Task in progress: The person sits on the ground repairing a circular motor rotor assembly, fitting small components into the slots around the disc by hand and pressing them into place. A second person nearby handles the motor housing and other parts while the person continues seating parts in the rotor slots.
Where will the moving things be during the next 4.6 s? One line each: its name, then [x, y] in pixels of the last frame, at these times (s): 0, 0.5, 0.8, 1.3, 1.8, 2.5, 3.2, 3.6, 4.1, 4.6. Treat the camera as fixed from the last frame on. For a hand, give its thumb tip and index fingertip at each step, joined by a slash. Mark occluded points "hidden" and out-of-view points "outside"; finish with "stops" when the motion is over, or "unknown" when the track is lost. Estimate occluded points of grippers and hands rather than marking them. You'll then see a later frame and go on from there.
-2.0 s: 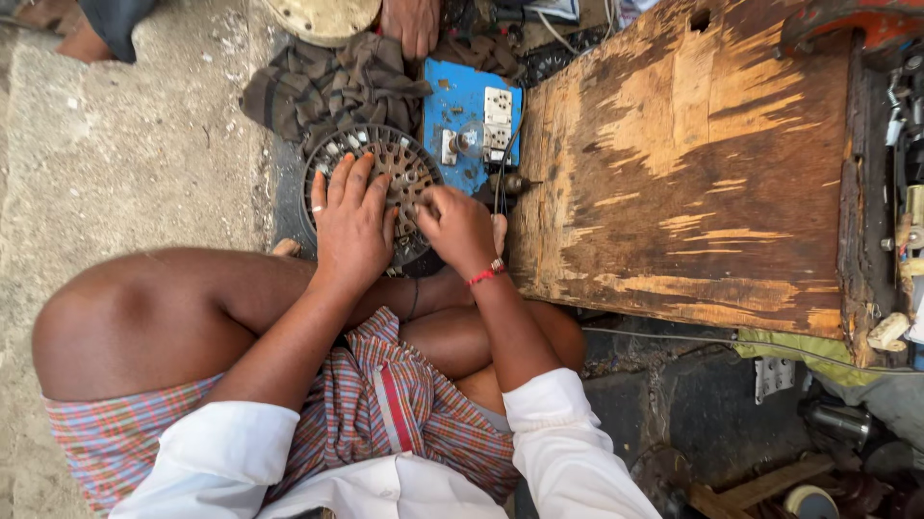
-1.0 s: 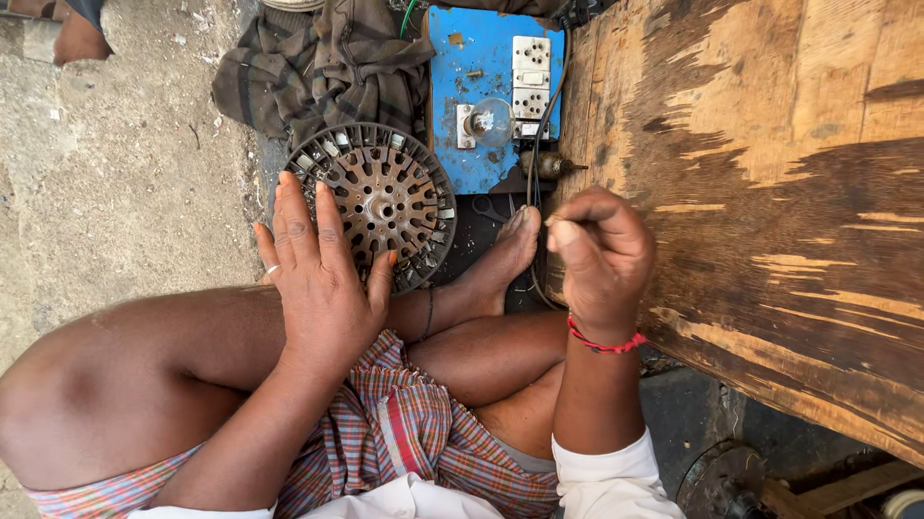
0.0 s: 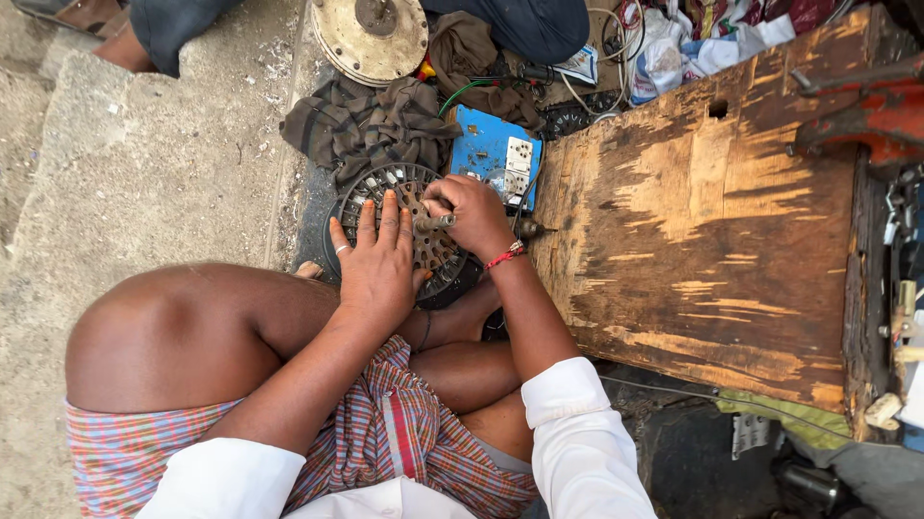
small thin pale strip: [422, 200] [416, 181] [414, 185] [418, 185] [421, 184] [444, 174] [426, 189] [422, 187] [417, 184] [409, 182]
right hand: [423, 201]/[431, 197] [422, 188]/[428, 181] [420, 192]/[426, 186] [422, 191]/[429, 188] [427, 188]/[431, 185] [447, 179]/[446, 175] [428, 186]/[430, 184] [424, 189]/[429, 183] [425, 190]/[427, 181] [411, 186]/[413, 177]

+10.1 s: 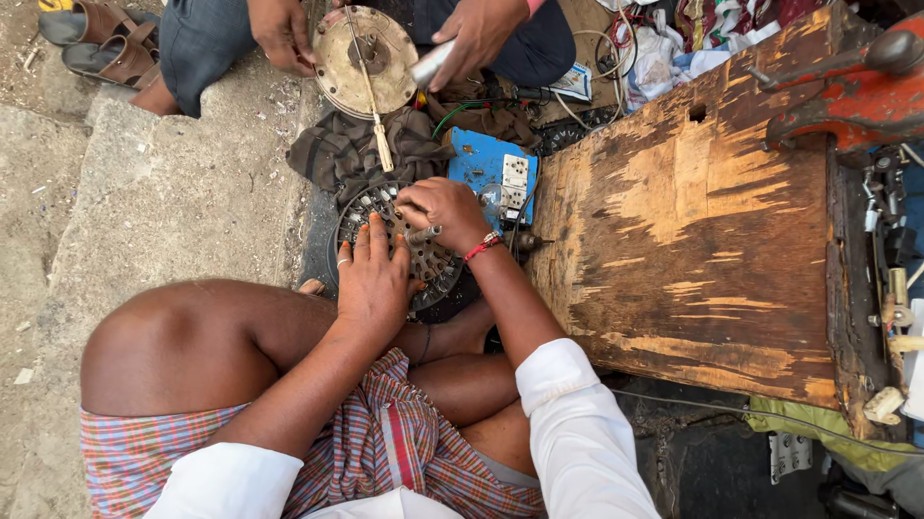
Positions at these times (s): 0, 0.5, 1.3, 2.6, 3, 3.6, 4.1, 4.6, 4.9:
small thin pale strip: hidden hidden [521, 250] [418, 265] [402, 287] [398, 282] [401, 240] [389, 241] [401, 235]
left hand: [418, 285]/[397, 233] [419, 286]/[399, 234] [386, 278]/[358, 229] [385, 274]/[377, 268] [400, 289]/[397, 292] [385, 279]/[386, 278] [390, 260]/[381, 229] stops
right hand: [403, 210]/[406, 204] [407, 214]/[409, 207] [529, 251]/[530, 247] [423, 267]/[423, 260] [407, 287]/[404, 284] [402, 284]/[403, 276] [401, 238]/[406, 231] [390, 238]/[395, 233] [398, 233]/[403, 229]

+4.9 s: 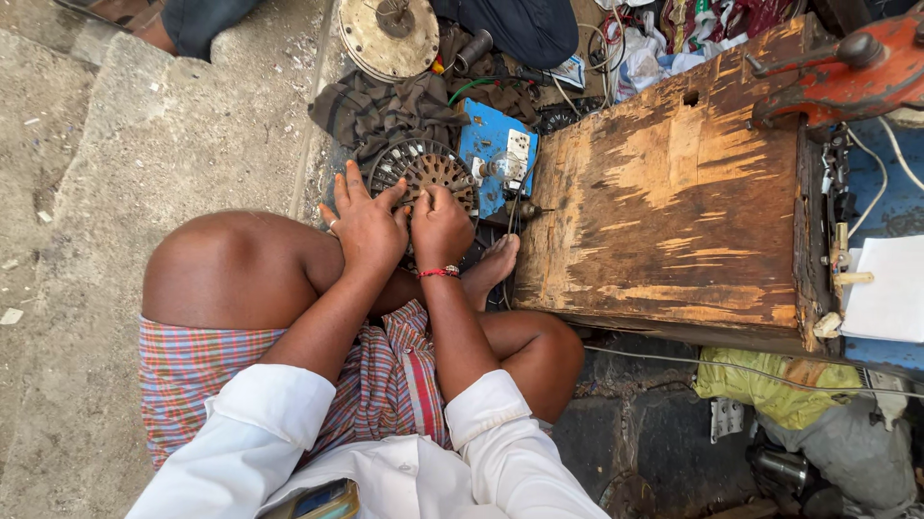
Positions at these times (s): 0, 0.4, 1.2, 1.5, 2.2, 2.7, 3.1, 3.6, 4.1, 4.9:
small thin pale strip: [422, 190] [413, 196] [411, 199] [419, 196] [409, 199] [412, 203] stops
right hand: [420, 188]/[423, 185] [418, 191]/[421, 187] [415, 195]/[417, 191] [419, 192]/[421, 190] [411, 197]/[413, 194] [412, 203]/[413, 199] stops

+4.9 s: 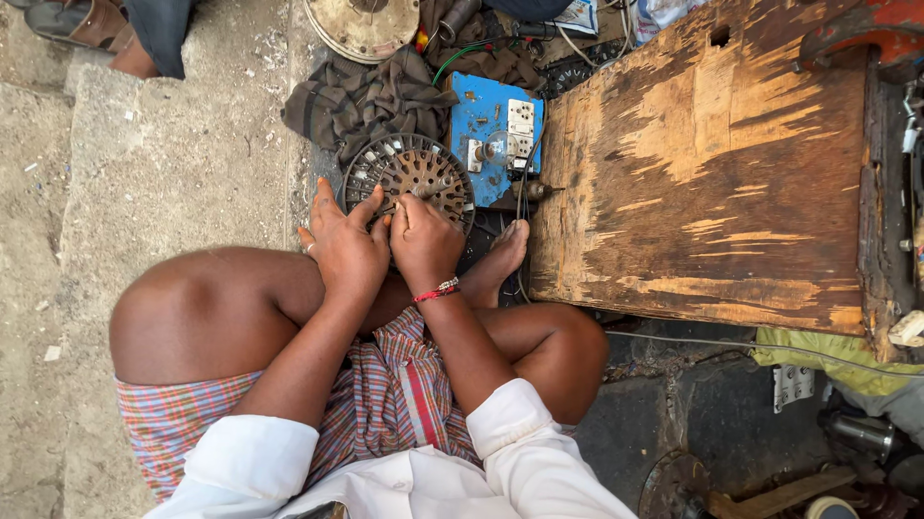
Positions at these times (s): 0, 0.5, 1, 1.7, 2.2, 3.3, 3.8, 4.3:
rusty slotted rotor disc with shaft: [419, 189] [419, 189] [419, 189] [419, 189] [414, 193] [390, 213] [376, 214] [393, 220]
small thin pale strip: [396, 203] [422, 211] [510, 230] [515, 244] [505, 219] [472, 219] [484, 229] [483, 228]
left hand: [385, 221]/[379, 193] [387, 221]/[380, 192] [375, 242]/[331, 191] [456, 276]/[455, 242] [419, 201]/[397, 186] [363, 205]/[387, 185] [418, 220]/[411, 201] [415, 220]/[416, 202]
right hand: [403, 204]/[405, 198] [426, 211]/[425, 202] [520, 230]/[518, 225] [522, 245]/[521, 238] [511, 225]/[508, 219] [480, 223]/[476, 221] [491, 226]/[488, 224] [490, 225]/[486, 224]

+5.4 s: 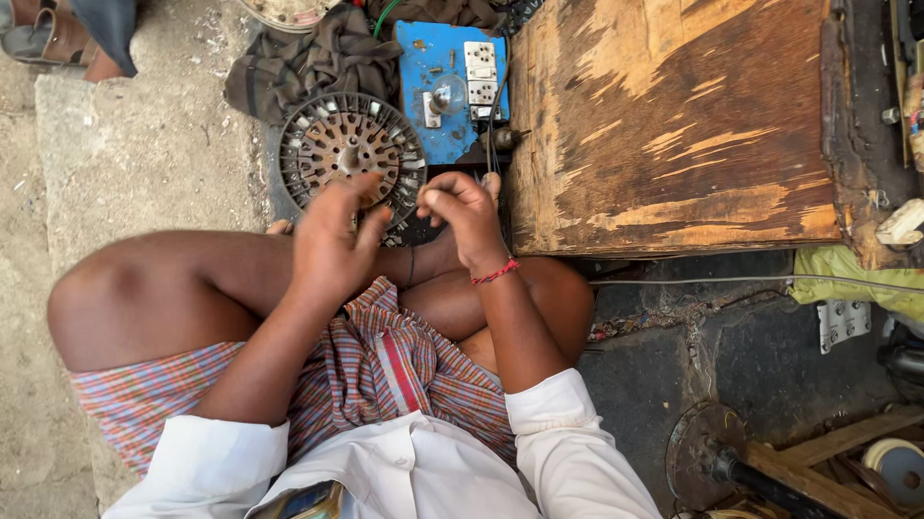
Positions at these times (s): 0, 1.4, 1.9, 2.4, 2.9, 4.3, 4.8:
small thin pale strip: [424, 195] [395, 210] [376, 212] [447, 177] [430, 177] [389, 137] [394, 129]
left hand: [384, 217]/[373, 180] [388, 222]/[390, 218] [365, 213]/[380, 213] [312, 179]/[320, 174] [341, 175]/[322, 147] [372, 195]/[337, 143] [373, 195]/[337, 143]
right hand: [433, 196]/[428, 195] [403, 212]/[402, 199] [387, 228]/[382, 203] [452, 174]/[441, 170] [437, 171]/[435, 170] [388, 135]/[394, 137] [390, 123]/[394, 121]

